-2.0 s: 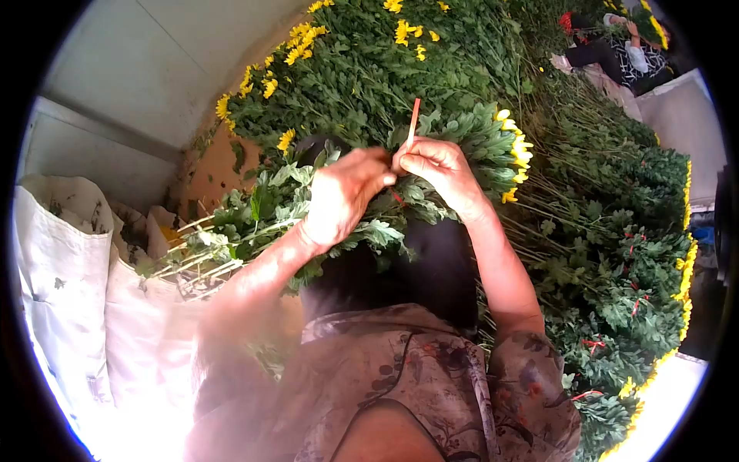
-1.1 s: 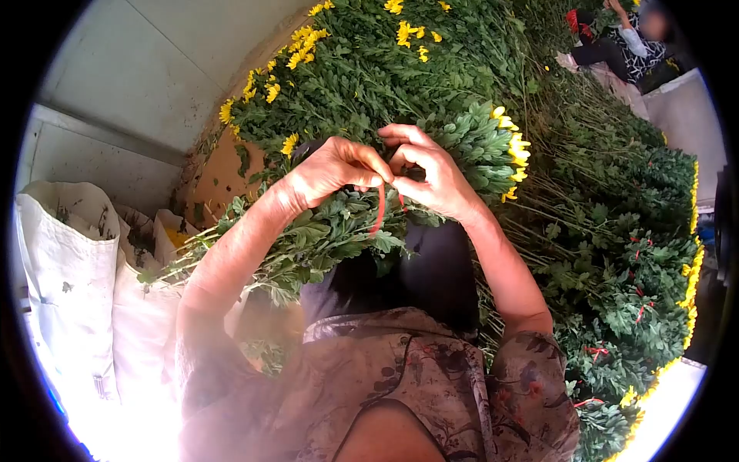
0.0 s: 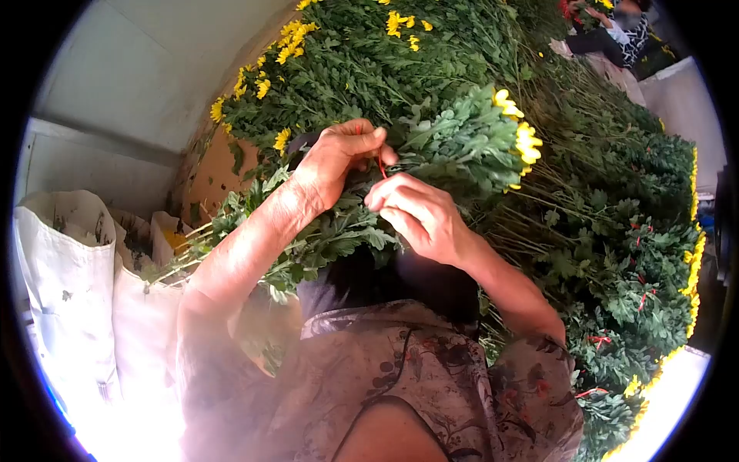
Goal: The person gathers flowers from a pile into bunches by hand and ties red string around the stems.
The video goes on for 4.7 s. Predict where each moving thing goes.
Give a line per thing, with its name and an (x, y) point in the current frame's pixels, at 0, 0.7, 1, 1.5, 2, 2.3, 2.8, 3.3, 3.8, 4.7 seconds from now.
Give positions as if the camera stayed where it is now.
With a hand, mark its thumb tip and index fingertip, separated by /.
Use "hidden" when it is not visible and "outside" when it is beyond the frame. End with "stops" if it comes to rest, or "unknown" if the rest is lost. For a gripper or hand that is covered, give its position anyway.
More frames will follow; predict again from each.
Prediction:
bunch of yellow chrysanthemums: (387, 182) (378, 199) (383, 198) (377, 201) (380, 196) (378, 198) (376, 200) (357, 200) (343, 197) (393, 165)
red string: (382, 169) (385, 198) (398, 185) (378, 183) (387, 167) (386, 176) (389, 183) (402, 191) (418, 165) (498, 124)
left hand: (381, 128)/(380, 141) (388, 150)/(376, 171) (394, 197)/(392, 187) (382, 179)/(382, 179) (375, 190)/(383, 181) (378, 186)/(390, 179) (379, 190)/(385, 179) (379, 237)/(388, 194) (254, 284)/(203, 244) (206, 255)/(204, 246)
right hand: (383, 215)/(390, 211) (404, 219)/(411, 220) (404, 164)/(405, 164) (394, 192)/(395, 182) (398, 178)/(406, 177) (400, 185)/(407, 181) (402, 191)/(403, 185) (418, 225)/(425, 221) (432, 163)/(396, 156) (505, 124)/(481, 112)

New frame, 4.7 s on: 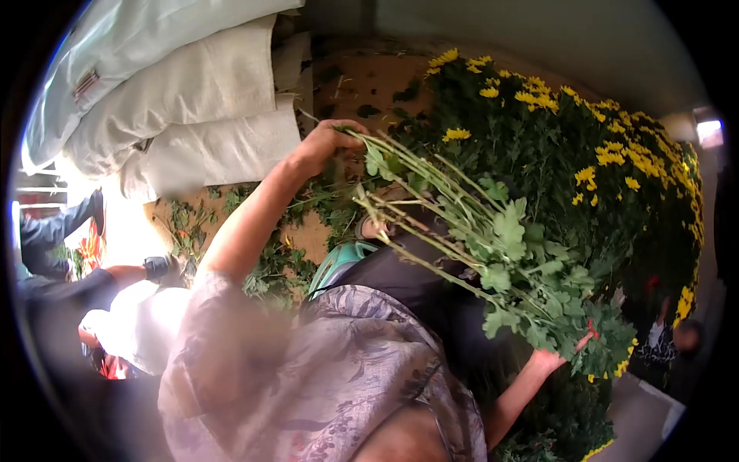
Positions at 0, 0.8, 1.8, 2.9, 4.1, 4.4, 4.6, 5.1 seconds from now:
bunch of yellow chrysanthemums: (525, 271) (521, 263) (603, 393) (491, 454) hidden hidden hidden hidden
red string: (592, 329) (583, 327) (613, 416) outside hidden hidden hidden hidden
bunch of yellow chrysanthemums: hidden hidden hidden hidden (489, 127) (470, 109) (469, 111) (471, 98)
left hand: (361, 143)/(367, 135) (386, 77)/(393, 85) (474, 129)/(484, 116) (516, 188)/(523, 172) (505, 149)/(489, 146) (483, 114)/(473, 119) (479, 120)/(457, 128) (477, 102)/(469, 106)
right hand: (593, 332)/(588, 309) (581, 333)/(578, 313) (608, 420)/(615, 402) outside (487, 188)/(491, 180) (492, 186)/(499, 184) (496, 186)/(501, 177) (501, 167)/(506, 159)

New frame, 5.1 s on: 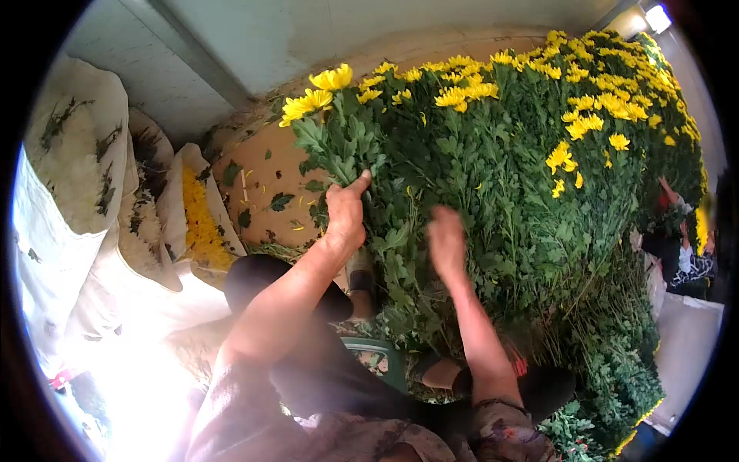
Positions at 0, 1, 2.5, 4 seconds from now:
bunch of yellow chrysanthemums: (356, 167) (381, 152) (272, 153) (392, 112)
left hand: (363, 173)/(360, 176) (383, 157)/(380, 151) (284, 158)/(291, 152) (400, 146)/(393, 146)
right hand: (433, 228)/(438, 211) (457, 219)/(468, 198) (440, 211)/(447, 203) (577, 209)/(587, 196)

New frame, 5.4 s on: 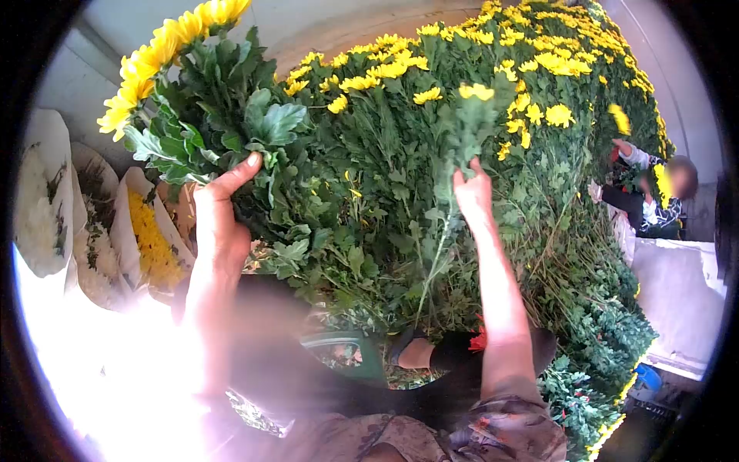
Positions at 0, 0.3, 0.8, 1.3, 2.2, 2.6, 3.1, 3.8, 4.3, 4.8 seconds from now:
bunch of yellow chrysanthemums: (231, 139) (249, 128) (256, 121) (247, 127) (268, 124) (183, 159) (187, 169) (167, 209) (199, 158) (285, 133)
yellow chrysanthemum stem: (464, 162) (384, 161) hidden hidden hidden hidden hidden hidden hidden hidden
yellow chrysanthemum stem: hidden hidden (481, 147) (365, 163) hidden hidden hidden hidden hidden hidden
yellow chrysanthemum stem: hidden hidden hidden hidden hidden (492, 147) (533, 136) hidden hidden hidden
left hand: (255, 161)/(245, 145) (265, 151)/(261, 139) (273, 152)/(259, 133) (268, 154)/(257, 136) (289, 151)/(274, 133) (190, 171)/(194, 167) (191, 188)/(199, 179) (167, 220)/(174, 206) (218, 164)/(213, 153) (283, 165)/(285, 130)
right hand: (457, 170)/(469, 160) (379, 177)/(405, 147) (471, 175)/(492, 167) (379, 197)/(396, 181) (438, 178)/(451, 159) (488, 140)/(492, 145) (542, 119)/(528, 122) (317, 239)/(334, 229) (355, 196)/(371, 154) (312, 213)/(329, 178)

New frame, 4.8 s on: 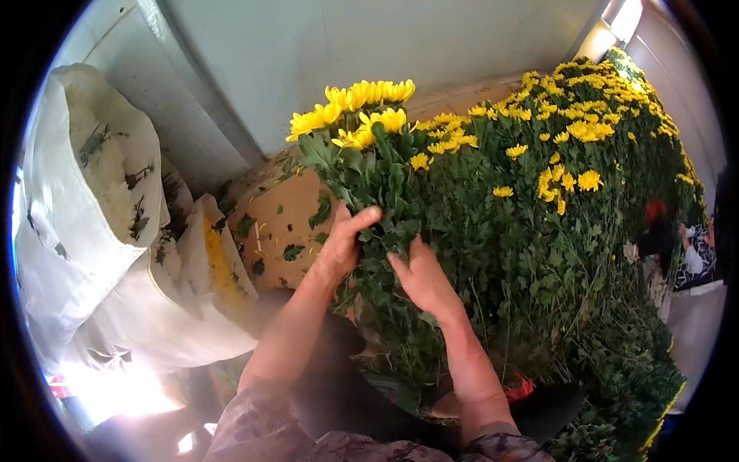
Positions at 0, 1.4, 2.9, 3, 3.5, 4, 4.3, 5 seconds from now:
bunch of yellow chrysanthemums: (375, 191) (318, 193) (360, 204) (362, 202) (385, 208) (396, 208) (364, 221) (335, 199)
left hand: (377, 211)/(374, 189) (336, 201)/(330, 183) (360, 203)/(362, 189) (352, 205)/(355, 192) (384, 226)/(383, 210) (400, 253)/(399, 210) (386, 258)/(382, 237) (347, 220)/(348, 202)
right hand: (389, 252)/(402, 230) (477, 259)/(486, 260) (414, 293)/(410, 252) (415, 293)/(411, 250) (401, 255)/(451, 183) (389, 225)/(448, 168) (377, 242)/(418, 176) (486, 269)/(496, 261)

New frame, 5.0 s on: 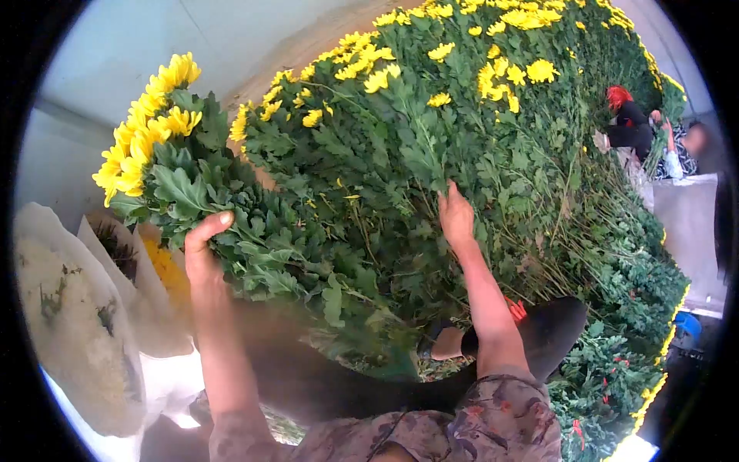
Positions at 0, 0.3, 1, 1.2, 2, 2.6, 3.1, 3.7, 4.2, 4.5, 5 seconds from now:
bunch of yellow chrysanthemums: (208, 196) (231, 183) (269, 158) (259, 166) (285, 158) (283, 162) (256, 173) (176, 192) (154, 253) hidden (470, 331)
handful of yellow chrysanthemum stems: (430, 156) (432, 176) (438, 172) (438, 172) (438, 172) (432, 163) (440, 131) hidden hidden hidden hidden
left hand: (224, 218)/(229, 189) (247, 208)/(248, 178) (285, 184)/(284, 168) (281, 187)/(281, 162) (312, 185)/(309, 171) (312, 188)/(304, 169) (271, 187)/(265, 175) (174, 210)/(182, 178) (195, 364)/(154, 293) unknown
right hand: (437, 196)/(447, 183) (431, 206)/(446, 190) (461, 149)/(467, 134) (500, 164)/(509, 146) (464, 178)/(479, 163) (418, 197)/(454, 162) (456, 193)/(489, 143) (237, 269)/(228, 214) (281, 354)/(291, 319) unknown

